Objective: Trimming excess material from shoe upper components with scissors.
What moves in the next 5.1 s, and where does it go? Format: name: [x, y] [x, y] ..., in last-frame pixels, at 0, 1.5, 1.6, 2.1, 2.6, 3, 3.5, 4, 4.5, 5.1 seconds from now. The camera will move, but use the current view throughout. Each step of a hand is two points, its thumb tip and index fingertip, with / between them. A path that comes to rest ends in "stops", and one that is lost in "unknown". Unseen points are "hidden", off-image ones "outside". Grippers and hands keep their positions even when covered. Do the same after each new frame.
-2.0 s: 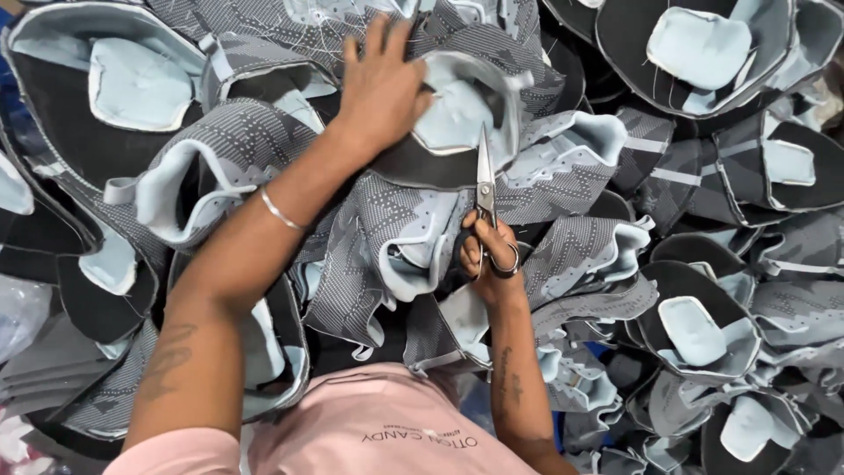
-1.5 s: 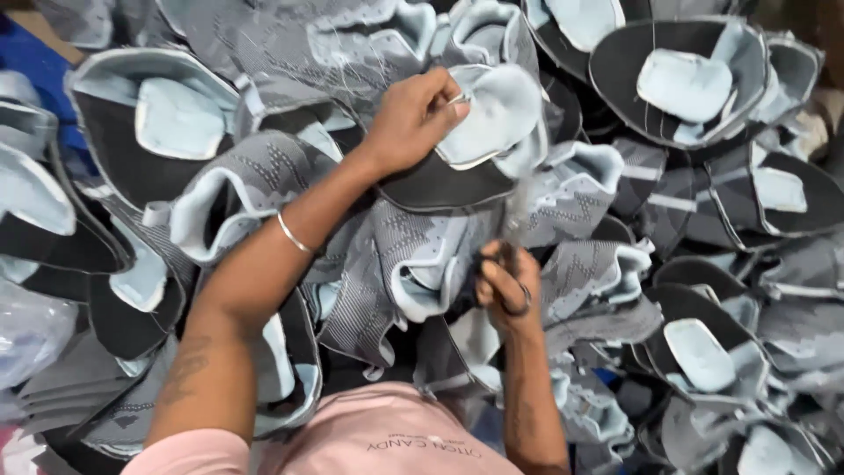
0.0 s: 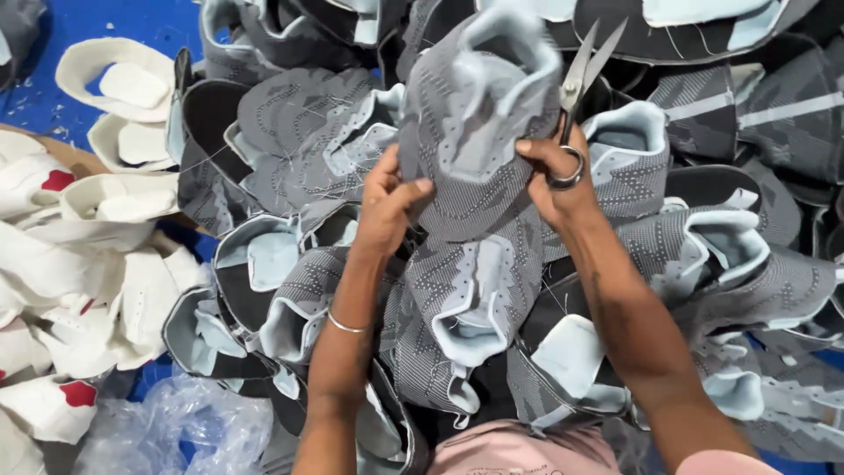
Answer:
metal scissors with black handles: [571, 100] [570, 111] [576, 121] [511, 232] [505, 225] [505, 221] [504, 219] [507, 177] [480, 189] [488, 218]
grey knit shoe upper with light blue lining: [477, 125] [455, 141] [457, 140] [455, 150] [453, 144] [458, 145] [461, 145] [437, 149] [444, 147] [445, 147]
left hand: [424, 188]/[420, 145] [459, 170]/[447, 166] [457, 170]/[446, 167] [449, 181]/[447, 174] [448, 174]/[443, 168] [450, 172]/[442, 169] [443, 163]/[434, 168] [360, 136]/[345, 131] [423, 185]/[419, 182] [421, 172]/[416, 180]
right hand: [524, 143]/[519, 101] [513, 151]/[528, 133] [529, 167]/[538, 146] [531, 245]/[504, 257] [514, 242]/[496, 249] [522, 231]/[499, 247] [524, 215]/[491, 245] [514, 204]/[492, 207] [496, 197]/[478, 214] [513, 218]/[488, 243]

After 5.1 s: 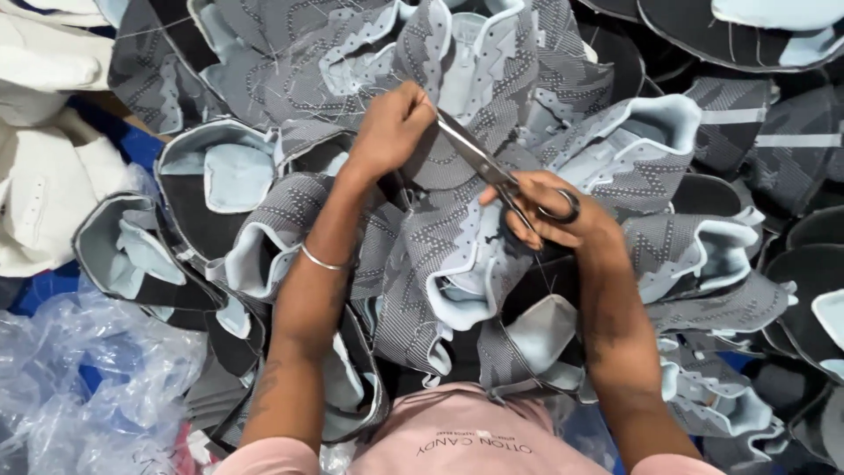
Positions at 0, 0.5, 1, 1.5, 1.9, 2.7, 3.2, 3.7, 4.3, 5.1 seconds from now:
metal scissors with black handles: [496, 174] [510, 144] [487, 143] [622, 105] [610, 110] [584, 103] [581, 108] [577, 105] [574, 106] [577, 112]
grey knit shoe upper with light blue lining: [464, 82] [448, 82] [448, 82] [480, 83] [498, 121] [486, 140] [476, 138] [471, 134] [463, 143] [472, 146]
left hand: [427, 107]/[417, 115] [367, 69]/[340, 42] [294, 46]/[257, 23] [431, 85]/[438, 57] [445, 106]/[439, 81] [482, 157]/[475, 66] [457, 109]/[459, 69] [507, 155]/[477, 134] [453, 123]/[455, 138] [468, 145]/[457, 82]
right hand: [526, 180]/[487, 201] [517, 182]/[495, 177] [490, 174]/[477, 172] [594, 124]/[579, 112] [571, 148]/[575, 105] [553, 158]/[547, 101] [543, 146]/[541, 109] [528, 165]/[534, 100] [519, 157]/[531, 106] [531, 157]/[529, 113]

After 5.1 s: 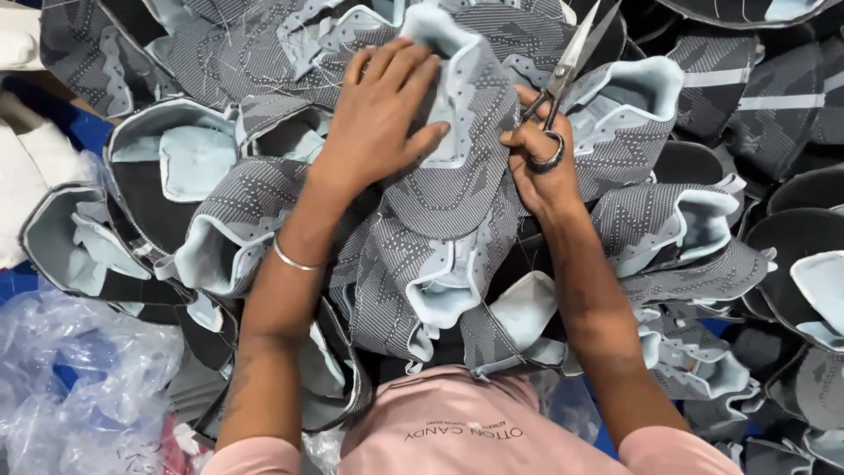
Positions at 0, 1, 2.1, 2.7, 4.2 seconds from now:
metal scissors with black handles: [558, 84] [556, 78] [527, 85] [474, 135] [462, 131]
grey knit shoe upper with light blue lining: [448, 125] [445, 131] [428, 152] [457, 59] [435, 64]
left hand: [443, 126]/[427, 57] [453, 135]/[432, 97] [472, 212]/[466, 201] [346, 64]/[363, 37] [313, 57]/[338, 32]
right hand: [511, 135]/[507, 87] [503, 140]/[505, 89] [490, 117]/[490, 91] [477, 155]/[499, 112] [487, 144]/[481, 107]

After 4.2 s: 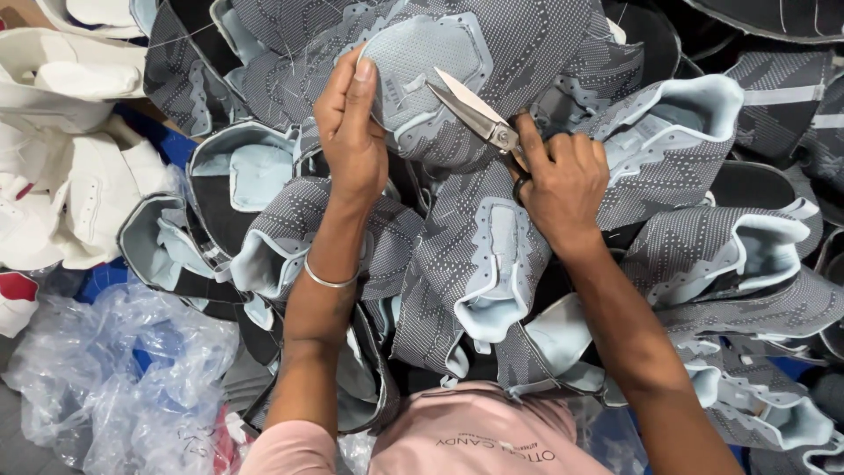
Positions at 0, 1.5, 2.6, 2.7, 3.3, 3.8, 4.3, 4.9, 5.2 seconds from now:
metal scissors with black handles: [502, 137] [498, 147] [589, 105] [588, 98] [501, 135] [538, 132] [503, 119] [534, 131] [506, 160]
grey knit shoe upper with light blue lining: [475, 73] [480, 87] [502, 96] [500, 91] [452, 48] [424, 29] [430, 8] [422, 16] [435, 8]
left hand: [361, 67]/[386, 44] [389, 74]/[396, 65] [430, 78]/[420, 89] [415, 77]/[408, 93] [405, 104]/[414, 59] [414, 88]/[422, 63] [403, 66]/[391, 70] [382, 58]/[384, 66] [380, 66]/[389, 75]
right hand: [528, 151]/[522, 115] [512, 163]/[524, 143] [529, 158]/[531, 119] [525, 152]/[533, 122] [515, 166]/[520, 120] [508, 147]/[534, 114] [498, 157]/[520, 119] [522, 191]/[500, 152] [550, 198]/[486, 186]

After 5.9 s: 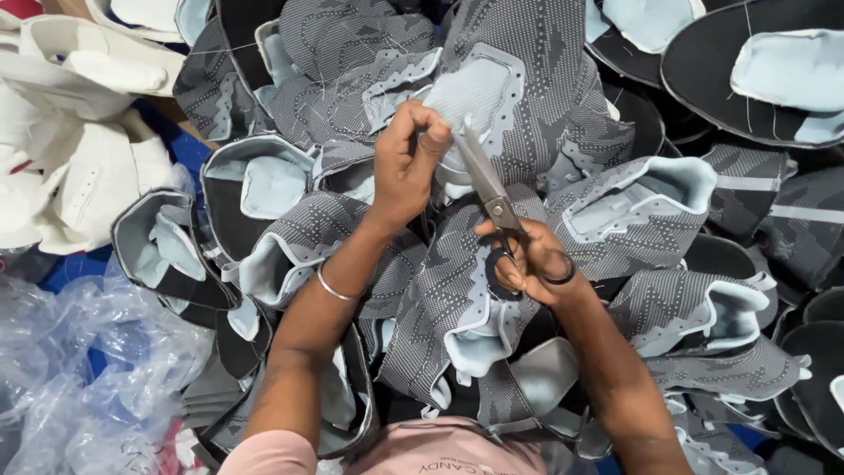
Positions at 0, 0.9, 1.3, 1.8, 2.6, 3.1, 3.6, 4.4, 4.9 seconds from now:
metal scissors with black handles: [500, 211] [502, 194] [499, 199] [510, 193] [505, 210] [501, 211] [600, 182] [637, 216] [605, 171]
grey knit shoe upper with light blue lining: [501, 86] [466, 70] [483, 78] [472, 78] [476, 74] [486, 87] [492, 95] [571, 156] [513, 139]
left hand: [443, 127]/[441, 136] [435, 137]/[411, 75] [444, 139]/[442, 121] [432, 131]/[426, 116] [442, 140]/[441, 110] [449, 138]/[447, 136] [446, 136]/[444, 133] [453, 128]/[450, 92] [448, 125]/[448, 114]
right hand: [539, 245]/[479, 234] [481, 224]/[517, 186] [478, 220]/[509, 184] [486, 218]/[521, 182] [541, 253]/[488, 239] [536, 251]/[484, 241] [567, 240]/[545, 191] [597, 215]/[598, 151] [559, 214]/[565, 163]

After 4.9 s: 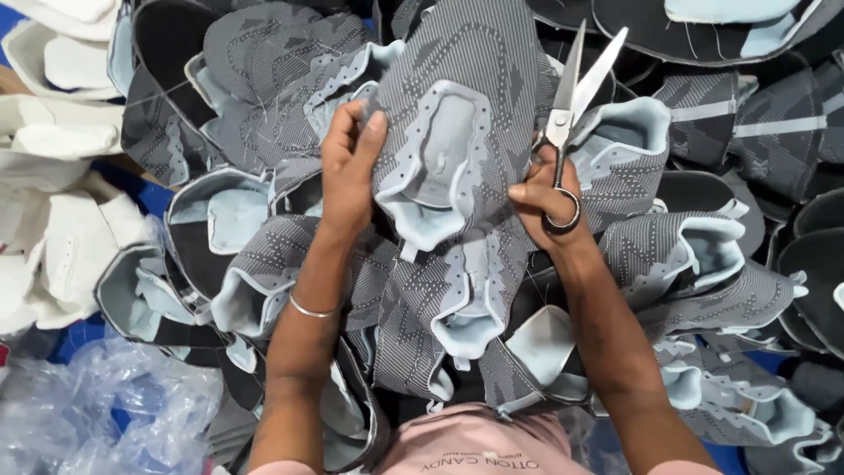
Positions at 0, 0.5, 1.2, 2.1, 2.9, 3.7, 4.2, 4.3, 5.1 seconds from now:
metal scissors with black handles: [558, 129] [566, 127] [499, 154] [552, 136] [452, 184] [467, 165] [459, 169] [462, 162] [478, 149]
grey knit shoe upper with light blue lining: [455, 119] [483, 112] [412, 88] [427, 192] [373, 234] [353, 223] [373, 221] [381, 215] [338, 218]
left hand: [383, 120]/[383, 108] [462, 184]/[448, 148] [402, 151]/[387, 116] [423, 192]/[434, 154] [362, 150]/[311, 120] [332, 182]/[302, 157] [316, 199]/[290, 174] [316, 200]/[292, 175] [320, 199]/[303, 174]
right hand: [520, 184]/[518, 130] [507, 178]/[524, 133] [483, 179]/[508, 157] [513, 160]/[519, 135] [460, 214]/[462, 169] [454, 210]/[474, 150] [459, 199]/[469, 168] [463, 193]/[473, 159] [459, 190]/[487, 135]

